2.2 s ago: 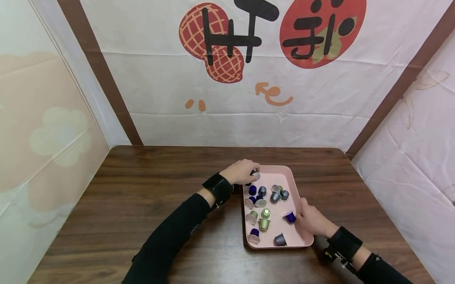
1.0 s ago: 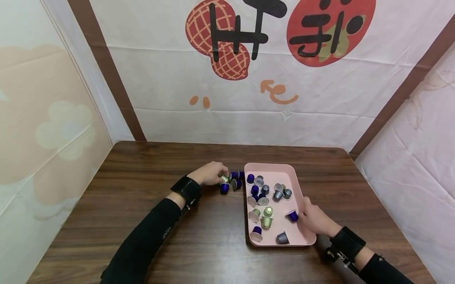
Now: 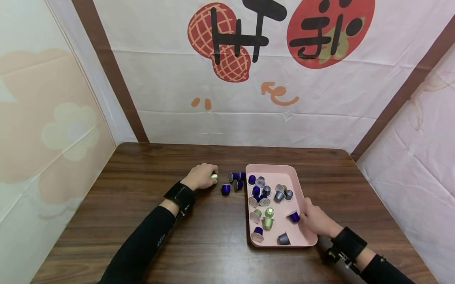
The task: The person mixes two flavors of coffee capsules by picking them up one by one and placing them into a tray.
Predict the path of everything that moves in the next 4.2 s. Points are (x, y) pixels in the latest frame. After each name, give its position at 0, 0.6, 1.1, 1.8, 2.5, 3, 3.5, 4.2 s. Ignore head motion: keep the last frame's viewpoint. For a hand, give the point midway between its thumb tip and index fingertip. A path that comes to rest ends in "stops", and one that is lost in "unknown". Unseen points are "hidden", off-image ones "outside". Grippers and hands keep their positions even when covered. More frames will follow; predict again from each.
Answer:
light green coffee capsule: (214, 177) (228, 172) (252, 179) (284, 206) (284, 218) stops
left hand: (208, 178) (221, 174) (246, 181) (276, 209) (259, 195) (224, 192) (218, 195) (226, 192)

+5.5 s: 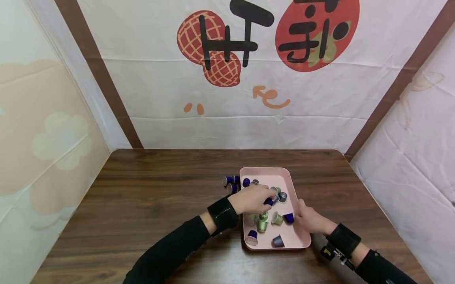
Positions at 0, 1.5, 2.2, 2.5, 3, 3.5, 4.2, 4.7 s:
dark blue coffee capsule: (229, 181) (227, 180) (217, 182) (220, 179) (238, 179) (255, 183) (254, 190) (254, 190)
left hand: (261, 204) (216, 183) (209, 182) (212, 181) (231, 180) (250, 183) (248, 179) (226, 180)

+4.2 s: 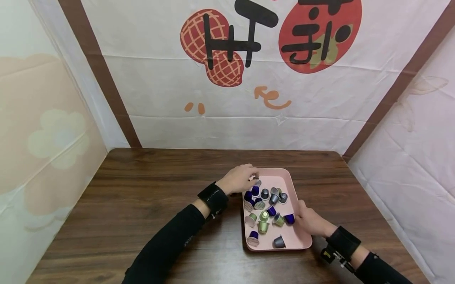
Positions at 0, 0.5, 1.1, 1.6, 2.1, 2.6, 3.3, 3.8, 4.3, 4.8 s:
dark blue coffee capsule: (237, 180) (237, 180) (236, 179) (225, 175) (237, 170) (255, 176) (264, 178) stops
left hand: (249, 180) (227, 180) (226, 179) (215, 177) (228, 172) (248, 178) (240, 177) (229, 185) (225, 189) (217, 190)

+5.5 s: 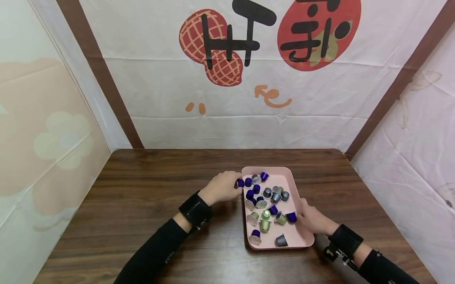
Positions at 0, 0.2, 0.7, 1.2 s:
dark blue coffee capsule: (240, 184) (249, 187) (266, 201) hidden
left hand: (232, 187) (242, 190) (258, 204) (254, 206)

